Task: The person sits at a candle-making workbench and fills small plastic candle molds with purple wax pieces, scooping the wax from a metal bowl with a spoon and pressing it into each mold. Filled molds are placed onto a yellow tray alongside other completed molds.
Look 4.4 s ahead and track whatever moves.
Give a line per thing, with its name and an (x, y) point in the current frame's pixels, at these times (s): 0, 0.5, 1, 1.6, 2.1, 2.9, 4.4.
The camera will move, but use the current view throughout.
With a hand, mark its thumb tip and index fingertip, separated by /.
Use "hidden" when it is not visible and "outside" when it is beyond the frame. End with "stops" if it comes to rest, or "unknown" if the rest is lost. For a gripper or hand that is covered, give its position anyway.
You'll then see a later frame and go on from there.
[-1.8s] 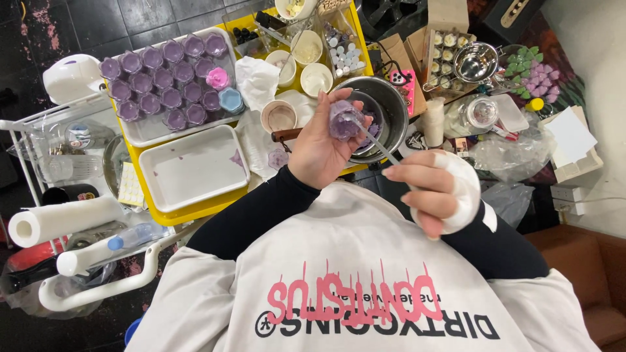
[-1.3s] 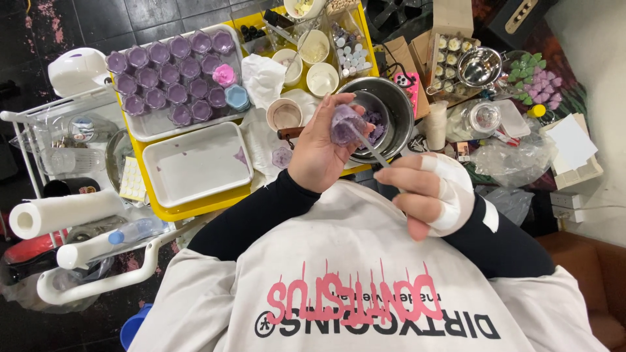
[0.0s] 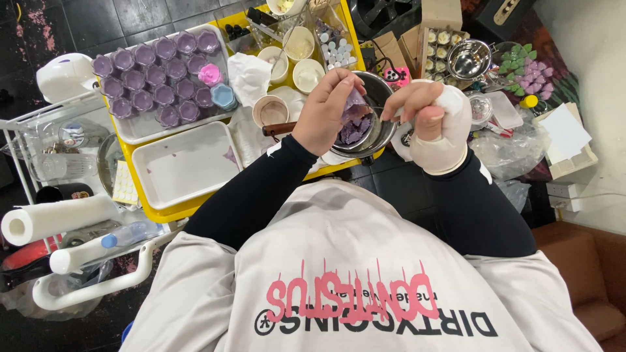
small clear plastic candle mold: (355, 106) (357, 104) (367, 100) (328, 93) (341, 97) (347, 92) (349, 111)
long metal spoon with white handle: (385, 110) (388, 105) (391, 109) (401, 123) (373, 127) (401, 146) (373, 154)
left hand: (347, 79)/(356, 83) (354, 78)/(362, 81) (367, 80)/(372, 85) (312, 66)/(334, 63) (323, 70)/(341, 79) (330, 64)/(346, 75) (334, 77)/(351, 91)
right hand: (428, 118)/(409, 115) (429, 111)/(410, 109) (423, 112)/(408, 114) (492, 163)/(450, 149) (391, 155)/(388, 147) (443, 186)/(425, 168) (376, 206)/(390, 184)

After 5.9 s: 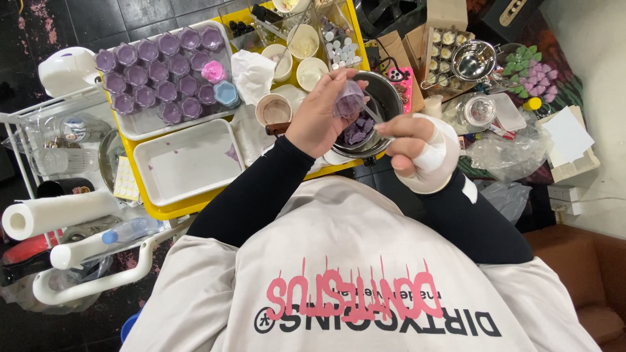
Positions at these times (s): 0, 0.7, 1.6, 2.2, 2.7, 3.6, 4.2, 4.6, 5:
long metal spoon with white handle: (379, 121) (387, 136) (367, 132) (391, 129) (394, 145) (374, 129) (382, 134) (391, 138) (390, 127)
left hand: (337, 78)/(350, 72) (350, 73)/(358, 75) (343, 75)/(353, 76) (338, 74)/(352, 76) (340, 77)/(352, 76) (342, 81)/(354, 75) (351, 74)/(361, 72) (343, 64)/(350, 63) (338, 69)/(356, 71)
right hand: (387, 163)/(392, 148) (404, 147)/(402, 151) (361, 166)/(376, 155) (414, 154)/(406, 147) (416, 163)/(409, 163) (376, 165)/(384, 150) (386, 168)/(398, 157) (393, 167)/(400, 156) (408, 150)/(403, 145)

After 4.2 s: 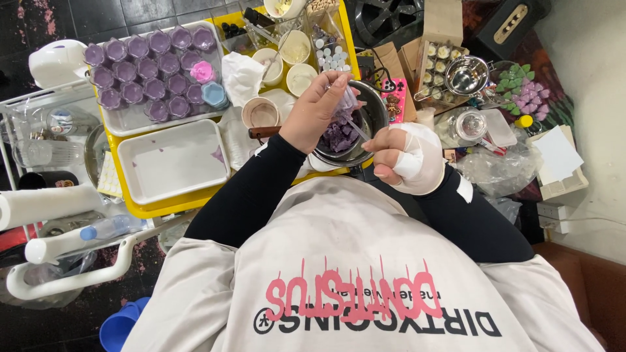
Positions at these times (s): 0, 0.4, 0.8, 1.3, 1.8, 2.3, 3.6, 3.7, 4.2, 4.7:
long metal spoon with white handle: (365, 138) (373, 141) (372, 131) (372, 146) (358, 134) (382, 150) (371, 148) (378, 145) (363, 133) (365, 140)
left hand: (339, 78)/(350, 77) (333, 68)/(340, 68) (327, 73)/(345, 76) (328, 77)/(343, 75) (331, 76)/(340, 77) (323, 71)/(336, 72) (334, 73)/(343, 65) (336, 75)/(343, 67) (346, 83)/(352, 80) (353, 84)/(353, 79)
right hand: (367, 171)/(380, 160) (374, 170)/(382, 160) (387, 154)/(385, 149) (374, 169)/(381, 165) (358, 158)/(366, 155) (391, 179)/(398, 174) (373, 185)/(384, 174) (382, 182)/(391, 173) (361, 166)/(373, 156) (366, 173)/(377, 164)

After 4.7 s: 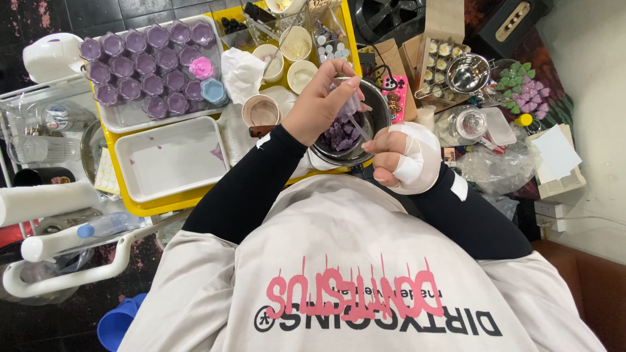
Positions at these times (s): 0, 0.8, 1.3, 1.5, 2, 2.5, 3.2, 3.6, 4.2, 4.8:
small clear plastic candle mold: (348, 100) (320, 97) (308, 110) (308, 111) (309, 110) (310, 110) (309, 108) (313, 109) stops
long metal spoon with white handle: (367, 139) (384, 112) (383, 111) (387, 117) (387, 117) (389, 116) (400, 113) (388, 110) (390, 109) (396, 106)
left hand: (354, 81)/(354, 76) (315, 73)/(318, 71) (299, 87)/(303, 85) (298, 87)/(303, 84) (299, 86)/(305, 82) (299, 86)/(305, 82) (299, 85)/(304, 81) (304, 86)/(309, 83) stops
right hand: (367, 171)/(379, 162) (425, 97)/(416, 90) (429, 93)/(416, 89) (429, 95)/(415, 92) (426, 95)/(413, 91) (429, 99)/(420, 93) (444, 93)/(436, 91) (433, 90)/(425, 88) (434, 87)/(426, 86) (440, 86)/(434, 85)

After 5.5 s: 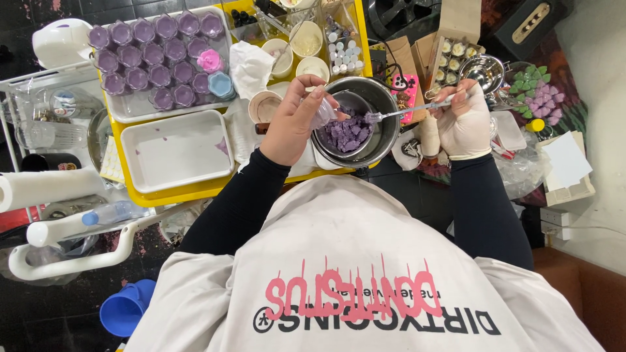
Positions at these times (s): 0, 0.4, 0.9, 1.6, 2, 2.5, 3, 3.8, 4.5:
small clear plastic candle mold: (324, 112) (325, 114) (325, 112) (324, 109) (323, 109) (314, 110) (316, 111) (311, 108) (318, 107)
long metal spoon with white handle: (415, 109) (421, 109) (413, 108) (393, 148) (406, 109) (408, 125) (405, 124) (410, 119) (409, 129)
left hand: (316, 91)/(323, 85) (318, 91)/(324, 86) (317, 90)/(324, 86) (317, 86)/(322, 82) (315, 88)/(322, 84) (305, 83)/(313, 80) (306, 86)/(315, 84) (298, 81)/(307, 79) (308, 79)/(317, 78)
right hand: (464, 89)/(460, 88) (473, 88)/(467, 87) (454, 111)/(448, 106) (401, 153)/(407, 151) (456, 102)/(440, 105) (450, 108)/(443, 108) (442, 107)/(435, 108) (449, 107)/(448, 103) (447, 117)/(447, 114)

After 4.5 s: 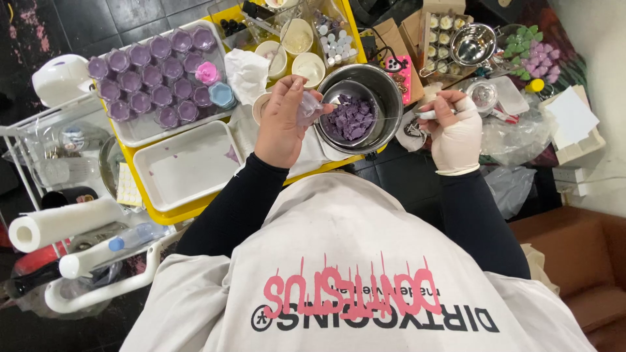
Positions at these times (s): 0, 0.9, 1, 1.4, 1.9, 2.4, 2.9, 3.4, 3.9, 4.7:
small clear plastic candle mold: (308, 110) (307, 112) (308, 112) (305, 111) (297, 113) (294, 112) (296, 114) stops
long metal spoon with white handle: (405, 116) (405, 121) (409, 120) (418, 108) (389, 115) (374, 134) (411, 87) (410, 121) (425, 106) (380, 149)
left hand: (294, 84)/(303, 81) (297, 85)/(307, 86) (297, 84)/(306, 85) (294, 85)/(303, 85) (283, 85)/(291, 84) (279, 85)/(289, 82) (281, 88)/(291, 87) (284, 88)/(295, 87) stops
right hand: (442, 99)/(441, 95) (439, 106)/(439, 104) (446, 104)/(443, 102) (470, 97)/(459, 94) (380, 150)/(394, 139) (370, 166)/(379, 155) (470, 81)/(451, 87) (456, 115)/(445, 118) (493, 116)/(463, 114) (371, 198)/(388, 177)

